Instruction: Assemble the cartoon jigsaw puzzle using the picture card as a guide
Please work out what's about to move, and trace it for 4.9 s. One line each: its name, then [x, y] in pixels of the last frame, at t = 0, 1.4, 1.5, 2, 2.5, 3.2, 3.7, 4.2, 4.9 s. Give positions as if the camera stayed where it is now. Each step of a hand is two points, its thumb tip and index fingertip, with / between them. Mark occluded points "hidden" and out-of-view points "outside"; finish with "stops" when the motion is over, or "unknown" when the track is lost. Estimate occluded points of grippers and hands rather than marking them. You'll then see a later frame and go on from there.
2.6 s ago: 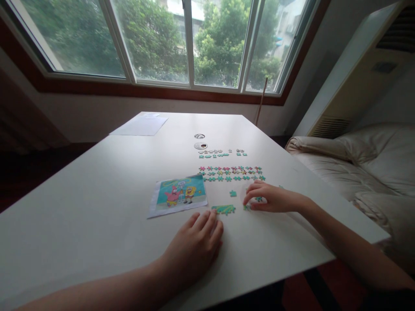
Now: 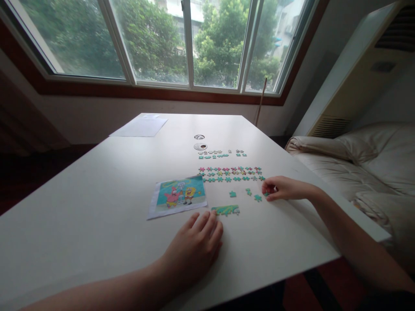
teal edge puzzle piece: [267, 194] [242, 207] stops
teal edge puzzle piece: [249, 192] [249, 192] [249, 192] [249, 192] [249, 192] [250, 192] [250, 192] [247, 207] [247, 207]
right hand: [268, 199]/[265, 196] [242, 205]/[241, 205] [242, 205]/[241, 205] [243, 201]/[245, 203] [255, 187]/[252, 187] [250, 194]/[249, 191] [249, 198]/[251, 192] [246, 209]/[248, 205] [256, 191]/[259, 193]

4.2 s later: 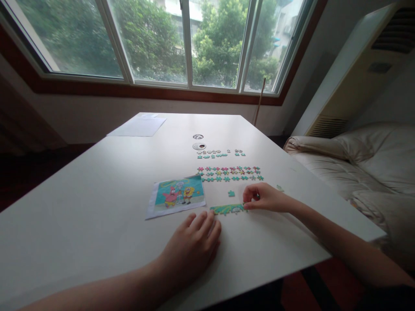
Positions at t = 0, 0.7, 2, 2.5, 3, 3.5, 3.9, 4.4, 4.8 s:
teal edge puzzle piece: [256, 197] [256, 197] [250, 206] [250, 206] [250, 206] hidden hidden hidden hidden
teal corner puzzle piece: [231, 194] [231, 194] [231, 194] [231, 194] [231, 194] [231, 194] [231, 194] [252, 195] [255, 197]
right hand: [244, 209]/[246, 205] [255, 191]/[257, 192] [250, 206]/[251, 205] [249, 205]/[251, 204] [266, 182]/[268, 184] [270, 183]/[269, 184] [244, 201]/[233, 195] [256, 197]/[253, 199] [256, 200]/[254, 197]

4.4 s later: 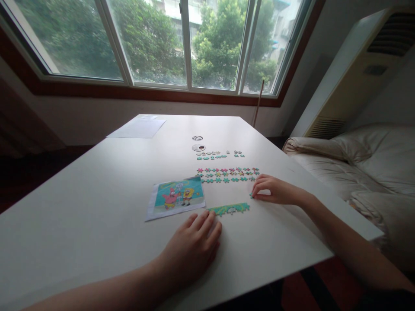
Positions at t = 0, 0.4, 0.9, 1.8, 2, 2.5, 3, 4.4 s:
teal corner puzzle piece: [252, 196] [254, 198] [255, 206] stops
right hand: [255, 198]/[252, 200] [256, 201]/[254, 198] [260, 210]/[256, 203] [259, 209]/[259, 205] [260, 204]/[257, 202] [259, 208]/[258, 203] [259, 209]/[257, 203] [244, 180]/[246, 181]

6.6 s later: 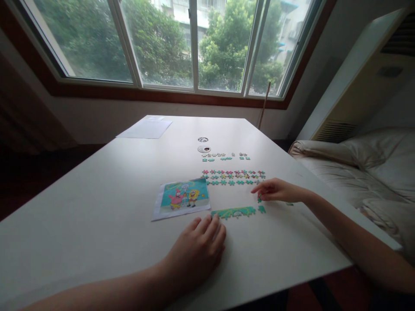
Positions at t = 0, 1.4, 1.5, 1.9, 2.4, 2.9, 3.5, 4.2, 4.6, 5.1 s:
teal edge puzzle piece: [259, 199] [257, 210] stops
left hand: [219, 243]/[223, 230] [217, 242]/[223, 230] [217, 242]/[223, 230] [217, 242]/[223, 230] [218, 241]/[223, 230] [217, 241]/[222, 230] [218, 241]/[223, 230] [217, 242]/[223, 229] [218, 240]/[224, 224] [208, 235]/[214, 224]
right hand: [261, 199]/[253, 196] [258, 208]/[259, 206] [257, 208]/[258, 207] [255, 210]/[258, 209] [255, 207]/[258, 207] [262, 216]/[260, 207] [257, 208]/[259, 207] [263, 213]/[262, 208] [266, 206]/[266, 204] [276, 198]/[276, 196]

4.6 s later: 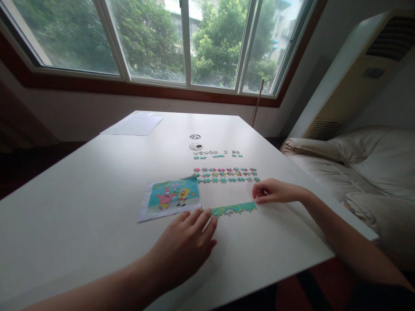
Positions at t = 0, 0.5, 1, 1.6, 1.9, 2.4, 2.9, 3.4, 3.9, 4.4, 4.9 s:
assembled puzzle strip: [230, 209] [230, 209] [229, 206] [231, 194] stops
pale green corner puzzle piece: hidden hidden hidden hidden [277, 190] [277, 188] [259, 204] [237, 224] [228, 231] [227, 231] [222, 229]
pale green corner puzzle piece: hidden [280, 197] [280, 197] [280, 197] [280, 197] [280, 197] [280, 197] [280, 197] [280, 197] [281, 196] [265, 213]
left hand: [210, 238]/[216, 222] [199, 234]/[206, 223] [204, 235]/[212, 217] [206, 217]/[213, 202] [195, 227]/[203, 211] [197, 230]/[204, 215] [198, 230]/[204, 215] [200, 232]/[208, 220] [209, 246]/[217, 240] [215, 265]/[226, 232] [213, 264]/[226, 235]
right hand: [258, 203]/[257, 201] [268, 194]/[268, 193] [252, 203]/[255, 200] [253, 186]/[255, 187] [271, 185]/[272, 183] [272, 189]/[274, 186] [256, 205]/[262, 203] [239, 217]/[241, 217] [232, 235]/[233, 226] [278, 194]/[278, 192] [268, 215]/[265, 215]

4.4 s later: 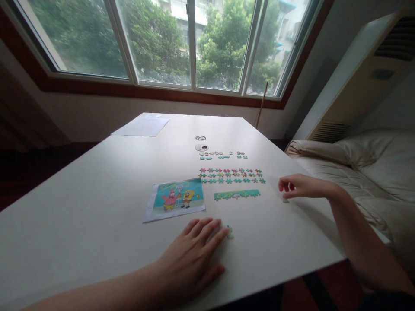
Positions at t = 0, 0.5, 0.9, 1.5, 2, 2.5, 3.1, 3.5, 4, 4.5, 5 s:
pale green corner puzzle piece: [285, 199] [268, 216] [268, 223] [270, 221] [269, 221] [269, 220] [273, 221] stops
left hand: [218, 266]/[229, 234] [216, 265]/[229, 236] [219, 266]/[230, 241] [219, 265]/[229, 241] [219, 265]/[228, 242] [219, 264]/[228, 241] [200, 236]/[210, 219] [184, 231]/[195, 215] [195, 230]/[196, 213] [195, 230]/[197, 212] [209, 232]/[216, 223]
right hand: [281, 197]/[282, 195] [271, 218]/[268, 217] [276, 232]/[270, 219] [276, 229]/[274, 219] [276, 229]/[273, 219] [276, 228]/[274, 218] [269, 207]/[272, 205] [263, 195]/[259, 187] [264, 197]/[261, 192] [265, 196]/[262, 191] [250, 173]/[249, 174]

